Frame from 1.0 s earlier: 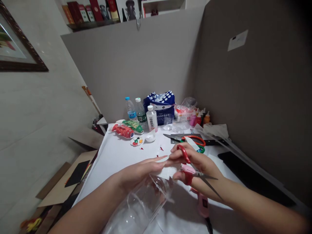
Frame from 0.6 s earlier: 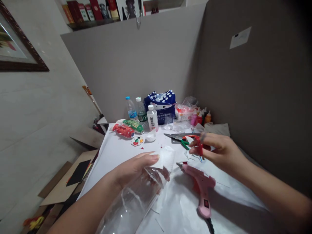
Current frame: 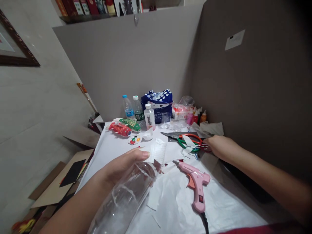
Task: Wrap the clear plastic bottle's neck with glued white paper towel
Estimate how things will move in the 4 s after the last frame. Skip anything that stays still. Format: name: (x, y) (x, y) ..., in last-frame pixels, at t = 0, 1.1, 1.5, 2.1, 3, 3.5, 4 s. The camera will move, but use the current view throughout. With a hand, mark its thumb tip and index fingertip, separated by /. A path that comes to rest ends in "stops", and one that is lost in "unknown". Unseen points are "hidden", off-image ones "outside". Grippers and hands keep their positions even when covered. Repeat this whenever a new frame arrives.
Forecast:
clear plastic bottle with white paper towel: (128, 194) (128, 203) (136, 191) (137, 188) (136, 193) (136, 191) (134, 193)
pink hot glue gun: (196, 180) (209, 167) (209, 174) (204, 174) (211, 193) (217, 184) (222, 177)
left hand: (150, 154)/(160, 166) (151, 160)/(159, 166) (154, 158)/(163, 161) (156, 160)/(165, 161) (155, 161)/(163, 160) (154, 160)/(163, 156) (153, 157)/(163, 153)
right hand: (203, 145)/(203, 141) (209, 176)/(198, 176) (199, 185)/(196, 190) (190, 188)/(179, 166) (200, 207)/(184, 189) unknown

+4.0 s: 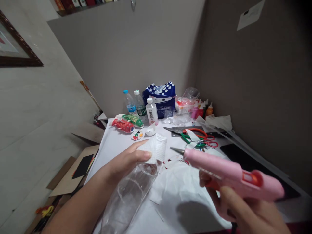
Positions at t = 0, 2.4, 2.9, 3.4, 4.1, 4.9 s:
clear plastic bottle with white paper towel: (132, 192) (139, 204) (146, 190) (162, 179) (179, 173) (150, 134)
pink hot glue gun: (229, 177) (202, 176) stops
left hand: (152, 155)/(164, 150) (140, 167)/(163, 142) (135, 140)/(145, 129) unknown
right hand: (210, 176)/(204, 178) (196, 172)/(194, 178) (153, 232)/(157, 161) (156, 200)/(156, 154) (203, 176)/(177, 163) (204, 138)/(205, 135)

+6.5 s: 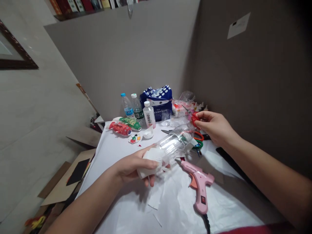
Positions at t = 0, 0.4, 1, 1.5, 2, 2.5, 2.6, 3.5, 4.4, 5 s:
clear plastic bottle with white paper towel: (171, 146) (167, 143) (162, 141) (163, 140) (163, 141) (164, 140) (165, 140) (166, 140) stops
small red-handled scissors: (193, 116) (201, 115) (173, 186) (168, 182) (168, 182) (170, 181) (170, 182) (172, 188) (174, 192) (172, 191)
left hand: (156, 163)/(165, 149) (153, 165)/(159, 158) (148, 160)/(159, 153) (146, 165)/(160, 149) (148, 169)/(161, 159) (150, 172)/(158, 163) (151, 175)/(158, 165) (156, 180)/(162, 157) (157, 184)/(162, 153) (156, 182)/(159, 148)
right hand: (191, 117)/(193, 119) (195, 119)/(198, 118) (173, 201)/(179, 205) (167, 195)/(177, 196) (165, 192)/(177, 194) (170, 190)/(181, 198) (168, 193)/(181, 199) (168, 196)/(182, 205) (176, 202)/(184, 213) (171, 199)/(181, 211)

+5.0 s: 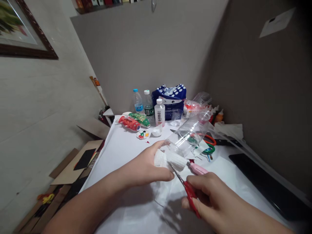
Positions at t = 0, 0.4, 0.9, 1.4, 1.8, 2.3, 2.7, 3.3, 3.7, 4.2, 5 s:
clear plastic bottle with white paper towel: (187, 138) (187, 136) (185, 135) (184, 135) (184, 134) (183, 134) (182, 133) (182, 134) (183, 134) (183, 133) (185, 136)
small red-handled scissors: (186, 189) (189, 192) (187, 189) (188, 190) (187, 192) (188, 189) (191, 188) (192, 187) (191, 190) (192, 186) (195, 190)
left hand: (173, 177)/(175, 145) (175, 178)/(175, 143) (174, 175)/(173, 140) (173, 173)/(170, 138) (173, 173)/(168, 137) (177, 170)/(172, 136) (182, 167)/(167, 132) (180, 167)/(167, 131) (179, 167)/(163, 130) (178, 168)/(167, 132) (177, 171)/(165, 132)
right hand: (185, 196)/(196, 210) (190, 200)/(199, 215) (186, 197)/(194, 213) (184, 198)/(198, 213) (183, 200)/(198, 215) (184, 195)/(197, 211) (189, 196)/(200, 211) (189, 194)/(202, 211) (189, 198)/(201, 214) (190, 191)/(200, 204) (195, 196)/(205, 210)

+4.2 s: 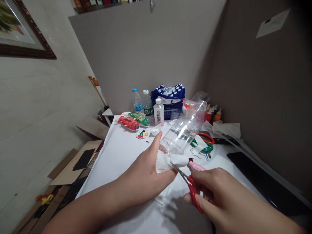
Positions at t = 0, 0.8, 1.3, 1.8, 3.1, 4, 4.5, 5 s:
clear plastic bottle with white paper towel: (181, 133) (183, 135) (184, 136) (188, 144) (186, 138) (182, 137) (181, 134) (176, 131)
small red-handled scissors: (190, 185) (193, 188) (199, 193) hidden (211, 169) (225, 147) (193, 194) (190, 188)
left hand: (176, 166)/(166, 131) (175, 169)/(164, 131) (176, 170)/(162, 131) (179, 172)/(166, 135) (173, 167)/(166, 135) (175, 162)/(167, 134) (174, 160)/(164, 132) (169, 158)/(161, 129)
right hand: (188, 189)/(197, 202) (193, 194)/(202, 207) (196, 205)/(207, 215) unknown

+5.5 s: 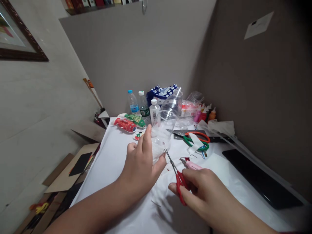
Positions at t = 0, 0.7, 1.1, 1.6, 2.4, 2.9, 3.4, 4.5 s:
clear plastic bottle with white paper towel: (164, 125) (164, 120) (165, 119) (159, 118) (169, 133) (181, 153) (176, 173) (175, 192)
small red-handled scissors: (178, 177) (177, 173) (178, 173) (194, 163) (203, 146) stops
left hand: (160, 153)/(152, 126) (158, 149)/(154, 125) (158, 150)/(152, 125) (156, 149)/(144, 120) (162, 147)/(153, 132) (161, 160)/(171, 147) (162, 142)/(169, 156) (169, 169)/(181, 160)
right hand: (171, 183)/(191, 197) (172, 177)/(189, 192) (173, 178)/(191, 193) (185, 166)/(198, 180) (202, 144)/(204, 142) (198, 160)/(190, 135) (184, 195)/(180, 149) (181, 150)/(177, 155)

